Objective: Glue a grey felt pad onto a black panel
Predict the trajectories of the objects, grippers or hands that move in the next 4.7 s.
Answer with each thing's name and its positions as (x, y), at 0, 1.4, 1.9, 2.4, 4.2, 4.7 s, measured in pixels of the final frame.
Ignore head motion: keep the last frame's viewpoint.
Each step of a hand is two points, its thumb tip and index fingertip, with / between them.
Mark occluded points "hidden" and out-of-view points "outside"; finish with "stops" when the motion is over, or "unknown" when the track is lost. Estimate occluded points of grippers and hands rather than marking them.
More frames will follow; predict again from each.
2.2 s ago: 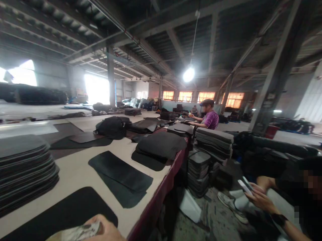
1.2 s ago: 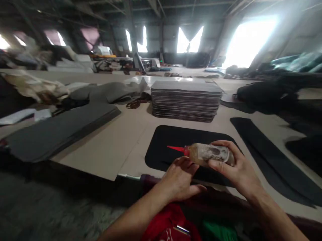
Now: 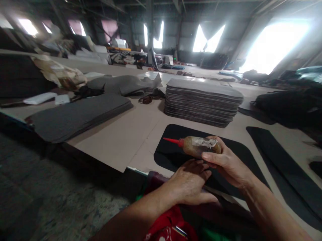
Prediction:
glue squeeze bottle with red nozzle: (199, 147) (185, 152) (184, 152) (184, 145) (229, 128) (275, 142)
left hand: (221, 204)/(214, 174) (218, 198)/(211, 171) (218, 197)/(215, 169) (217, 198)/(216, 171) (215, 197)/(213, 173) (210, 193)/(211, 172)
right hand: (202, 152)/(205, 143) (185, 156)/(190, 146) (183, 154)/(188, 146) (184, 147)/(188, 140) (233, 127)/(239, 126) (274, 139)/(285, 140)

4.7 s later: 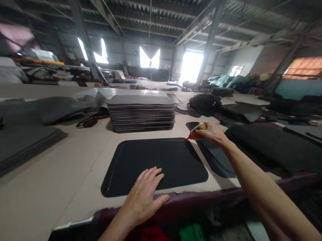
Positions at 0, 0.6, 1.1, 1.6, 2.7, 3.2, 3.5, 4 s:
glue squeeze bottle with red nozzle: (197, 132) (211, 144) (215, 151) (202, 137) (227, 163) (226, 176) (207, 171) (165, 169)
left hand: (165, 197)/(164, 176) (166, 195)/(164, 176) (166, 195)/(164, 176) (165, 195)/(163, 176) (166, 194)/(164, 175) (165, 193)/(162, 175) (111, 174)/(115, 168) (98, 182)/(108, 176)
right hand: (195, 130)/(201, 128) (209, 142)/(215, 141) (215, 150)/(221, 147) (201, 137)/(207, 134) (225, 165)/(232, 159) (226, 176)/(229, 170) (208, 173)/(210, 166) (164, 171)/(167, 161)

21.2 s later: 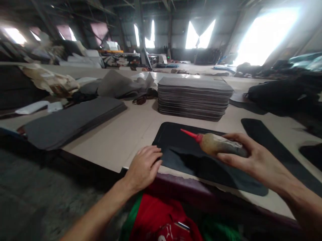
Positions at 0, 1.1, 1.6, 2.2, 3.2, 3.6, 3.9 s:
glue squeeze bottle with red nozzle: (220, 145) (172, 148) (169, 145) (164, 144) (162, 144) (165, 144) (178, 145)
left hand: (161, 164)/(165, 159) (153, 160)/(152, 157) (153, 160)/(151, 157) (152, 160)/(151, 157) (152, 160)/(151, 154) stops
right hand: (218, 153)/(221, 141) (176, 147)/(175, 144) (174, 142)/(173, 141) (167, 142)/(169, 140) (166, 142)/(166, 138) (170, 142)/(170, 139) (182, 143)/(183, 141)

